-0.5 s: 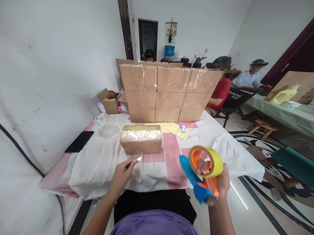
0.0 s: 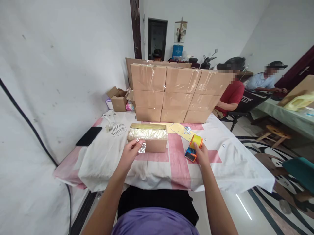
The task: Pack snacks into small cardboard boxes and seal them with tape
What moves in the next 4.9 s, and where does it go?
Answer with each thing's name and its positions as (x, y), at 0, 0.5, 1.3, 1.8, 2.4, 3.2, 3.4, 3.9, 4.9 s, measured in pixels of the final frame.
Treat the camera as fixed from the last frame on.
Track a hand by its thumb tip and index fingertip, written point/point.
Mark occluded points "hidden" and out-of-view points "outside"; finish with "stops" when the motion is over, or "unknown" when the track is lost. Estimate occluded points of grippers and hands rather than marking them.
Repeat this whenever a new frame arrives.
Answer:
small cardboard box with taped flaps: (148, 138) (146, 138) (148, 138) (148, 138) (143, 140) (143, 141) (142, 140) (143, 140) (149, 135)
strip of clear tape: (142, 147) (150, 145) (151, 130) (155, 132) hidden hidden hidden hidden hidden
left hand: (143, 141)/(144, 143) (151, 148)/(152, 147) (149, 143)/(150, 135) (148, 145)/(149, 137) (133, 142)/(122, 132) (132, 144)/(127, 143) (132, 144)/(126, 144) (131, 144)/(126, 146) (186, 160)/(188, 159)
right hand: (195, 143)/(196, 143) (148, 139)/(149, 141) (149, 126)/(150, 125) (157, 123)/(160, 125) (156, 160)/(166, 135) (189, 129)/(190, 129) (189, 129)/(190, 128) (194, 127)/(192, 128) (190, 128)/(191, 130)

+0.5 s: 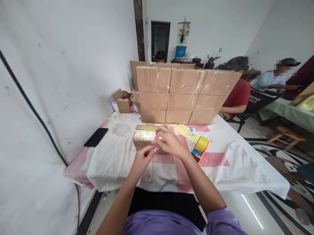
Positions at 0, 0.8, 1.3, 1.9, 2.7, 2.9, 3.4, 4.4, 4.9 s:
strip of clear tape: (156, 146) (156, 132) (159, 133) hidden hidden hidden hidden hidden hidden
left hand: (156, 150)/(157, 148) (154, 144)/(154, 136) (153, 146)/(154, 138) (138, 143)/(128, 134) (137, 145)/(132, 144) (137, 145)/(131, 146) (136, 145)/(131, 147) (193, 162)/(194, 161) (194, 131)/(193, 132)
right hand: (154, 140)/(154, 143) (154, 128)/(155, 127) (162, 124)/(164, 126) (161, 161)/(171, 137) (194, 130)/(195, 130) (194, 130)/(195, 129) (199, 127)/(197, 129) (195, 129)/(196, 131) (196, 129)/(196, 131)

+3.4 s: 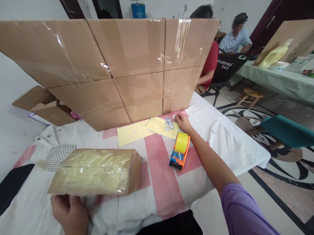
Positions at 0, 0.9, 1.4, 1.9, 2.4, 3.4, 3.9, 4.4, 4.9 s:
small cardboard box with taped flaps: (97, 172) (101, 167) (101, 167) (101, 167) (101, 167) (104, 160) (108, 159) (112, 157) (108, 168)
small white sticker: (174, 117) (170, 121) (170, 122) (171, 120) (177, 114) (140, 148) (140, 150) (140, 152) (139, 155)
left hand: (78, 187)/(71, 192) (169, 201)/(170, 200) (170, 124)/(170, 126) (167, 126)/(168, 125) (172, 151)/(174, 156) (86, 160)/(74, 153) (85, 159)/(72, 152) (90, 155)/(78, 149) (83, 160)/(80, 156)
right hand: (176, 116)/(174, 119) (171, 120)/(173, 122) (171, 121)/(172, 124) (174, 119)/(175, 121) (178, 114)/(179, 116) (142, 153)/(138, 153) (143, 159)/(140, 146) (138, 170)/(139, 148) (132, 183)/(142, 140)

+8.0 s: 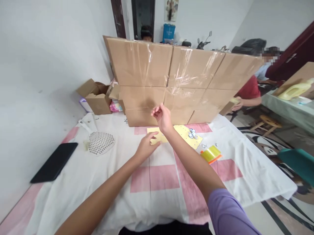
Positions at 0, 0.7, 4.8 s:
small cardboard box with ragged flaps: (97, 98) (97, 98) (202, 203)
left hand: (159, 141)/(158, 134) (171, 133)/(168, 134) unknown
right hand: (163, 100)/(158, 111) (249, 147)/(239, 153) (218, 194)/(209, 194)

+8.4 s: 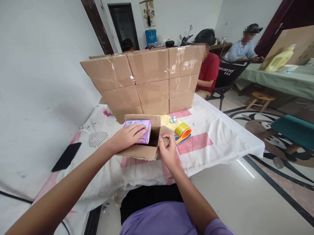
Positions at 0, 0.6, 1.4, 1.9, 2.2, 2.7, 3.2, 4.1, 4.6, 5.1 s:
purple and white packet: (138, 131) (149, 137) (150, 141) (143, 139) (143, 139) hidden hidden hidden hidden hidden
left hand: (144, 140)/(147, 130) (151, 143)/(150, 146) (154, 142)/(158, 142) (107, 169)/(124, 138) (121, 153)/(125, 136) (122, 136)/(118, 131) (122, 137)/(118, 127) (144, 148)/(143, 138) (144, 147)/(146, 138) (143, 146)/(144, 135)
right hand: (161, 139)/(162, 138) (163, 138)/(164, 137) (163, 138)/(164, 137) (161, 142)/(160, 129) (156, 136)/(153, 126) (156, 129)/(159, 116) (158, 127)/(156, 120) (181, 128)/(182, 128) (177, 130)/(176, 130) (178, 130)/(177, 130)

